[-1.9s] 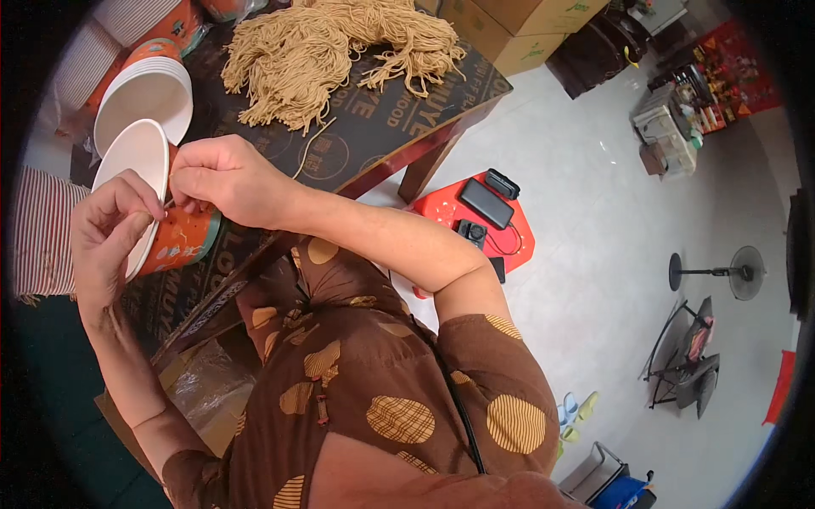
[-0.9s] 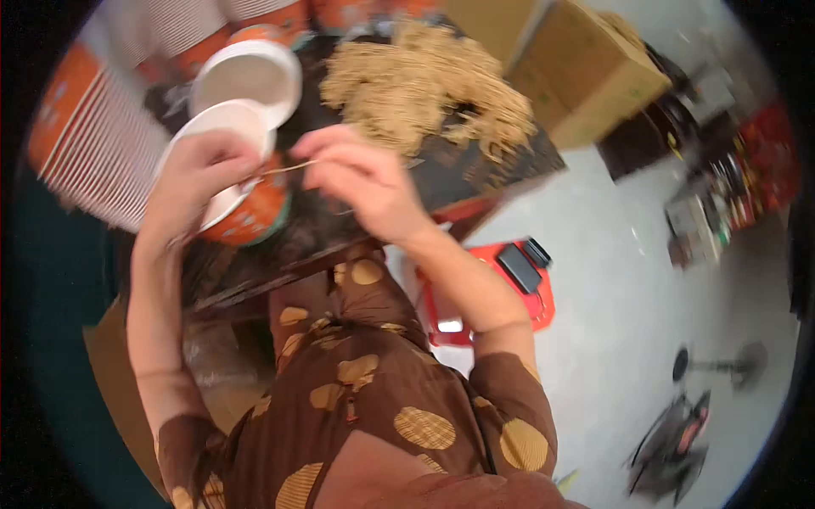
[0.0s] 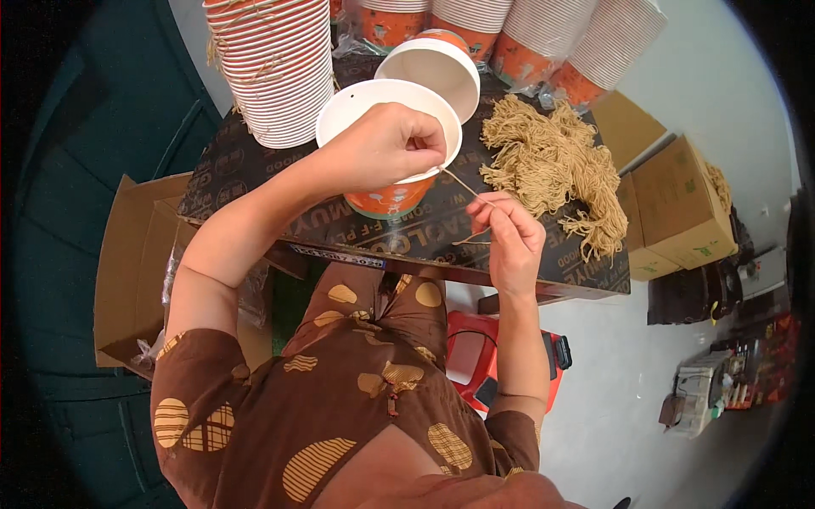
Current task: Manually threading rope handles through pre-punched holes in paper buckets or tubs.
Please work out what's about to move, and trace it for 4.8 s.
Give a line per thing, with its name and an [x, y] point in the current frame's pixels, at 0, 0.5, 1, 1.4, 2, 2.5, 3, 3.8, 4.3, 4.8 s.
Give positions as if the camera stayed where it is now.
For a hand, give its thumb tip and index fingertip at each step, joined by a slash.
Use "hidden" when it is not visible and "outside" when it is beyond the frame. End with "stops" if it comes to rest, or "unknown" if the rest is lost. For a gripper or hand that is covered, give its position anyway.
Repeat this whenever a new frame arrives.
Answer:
piece of tan twine: [470, 191] [474, 189] [502, 198] [493, 206] [435, 187] [431, 192] [440, 202] [432, 208] [447, 200] [438, 205]
left hand: [434, 161]/[432, 157] [412, 156]/[415, 158] [316, 154]/[324, 143] [428, 200]/[439, 173] [418, 288]/[421, 261] [412, 287]/[415, 286] [397, 289]/[394, 293] [378, 271]/[371, 279] [363, 285]/[362, 293] [359, 316]/[360, 322]
right hand: [494, 210]/[478, 218] [511, 213]/[492, 215] [569, 248]/[551, 255] [524, 296]/[505, 304] [430, 274]/[421, 274] [431, 266]/[421, 272] [425, 294]/[431, 284] [397, 293]/[414, 297] [410, 245]/[417, 248] [437, 232]/[437, 233]

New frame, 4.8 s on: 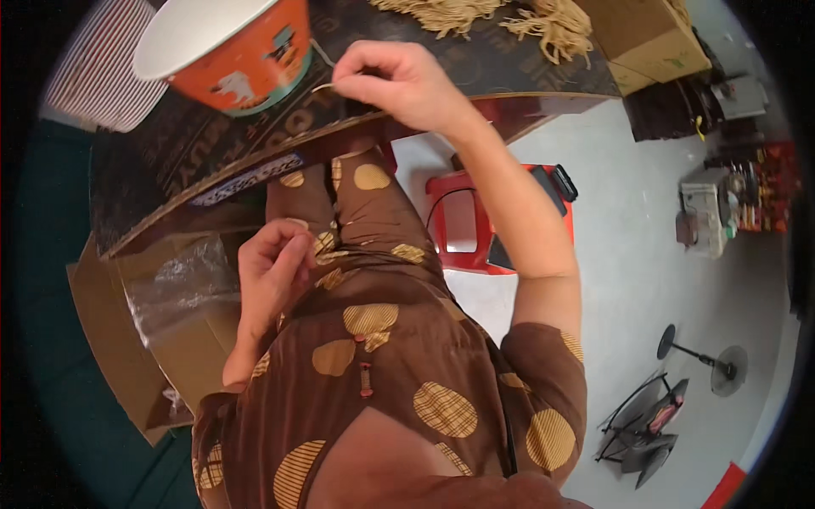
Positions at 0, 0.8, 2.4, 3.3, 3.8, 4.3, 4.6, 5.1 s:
orange paper bucket: [232, 51] [232, 51] [232, 51] [222, 33] [198, 62] [196, 68] [206, 67] [215, 63]
piece of tan twine: [323, 56] [313, 76] [328, 62] [323, 51] [291, 61] [282, 55] [279, 57] [273, 59]
left hand: [302, 236]/[307, 241] [315, 246]/[321, 248] [348, 242]/[348, 246] [167, 88]/[162, 78] [210, 104]/[196, 94] [155, 69]/[154, 63] [182, 50]/[185, 51] [222, 56]/[239, 38]
right hand: [339, 86]/[341, 89] [335, 75]/[341, 78] [355, 83]/[360, 85] [371, 56]/[370, 61] [331, 49]/[331, 42] [307, 69]/[311, 61] [303, 74]/[310, 65] [290, 71]/[291, 61]

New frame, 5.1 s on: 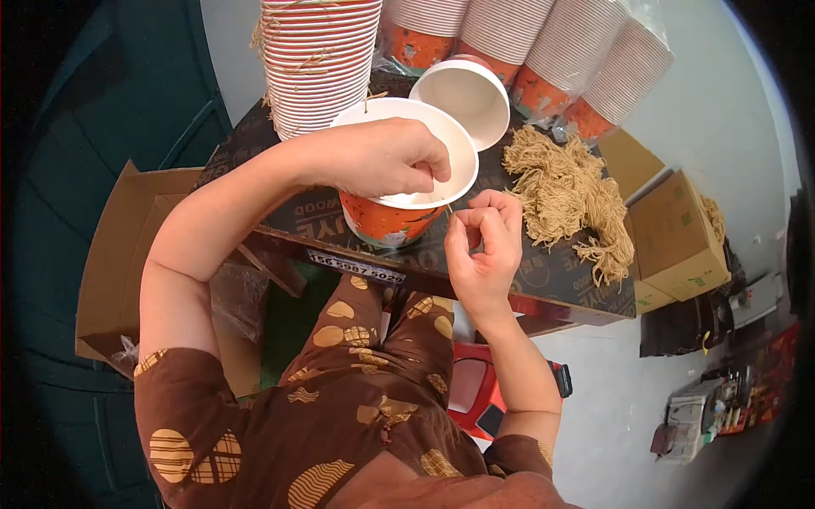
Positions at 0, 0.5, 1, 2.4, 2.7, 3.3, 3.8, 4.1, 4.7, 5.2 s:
orange paper bucket: [402, 173] [401, 173] [400, 174] [411, 183] [410, 182] [409, 181] [412, 180] [415, 181] [420, 182] [421, 183]
piece of tan twine: [450, 210] [449, 210] [477, 196] [485, 175] [486, 176] [479, 171] [484, 164] [490, 165] [460, 152] [461, 154]
left hand: [428, 185]/[436, 176] [436, 199]/[426, 198] [431, 186]/[419, 187] [463, 187]/[452, 192] [462, 193]/[455, 198] [457, 185]/[450, 192] [467, 193]/[462, 197] [469, 202]/[466, 203] [468, 206]/[466, 201] [470, 208]/[467, 197]
right hand: [453, 225]/[461, 221] [450, 219]/[459, 216] [505, 190]/[510, 183] [490, 162]/[475, 154] [492, 165]/[476, 157] [492, 167]/[479, 159] [499, 163]/[487, 154] [500, 158]/[491, 141] [509, 187]/[510, 177] [487, 211]/[487, 192]

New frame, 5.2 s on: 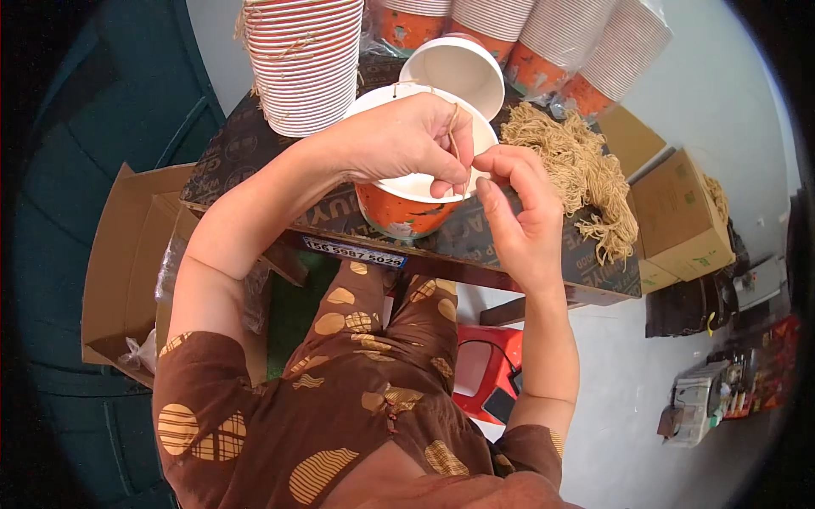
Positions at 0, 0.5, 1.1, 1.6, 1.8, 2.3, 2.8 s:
left hand: [465, 184]/[461, 173] [465, 183]/[465, 173] [471, 163]/[468, 157] [471, 166]/[463, 157] [467, 171]/[462, 158] [459, 164]/[460, 156] [453, 174]/[458, 163]
right hand: [483, 187]/[482, 168] [477, 181]/[482, 176] [477, 176]/[483, 170] [471, 179]/[477, 168] [476, 180]/[475, 168] [484, 169]/[480, 151] [470, 171]/[463, 159]

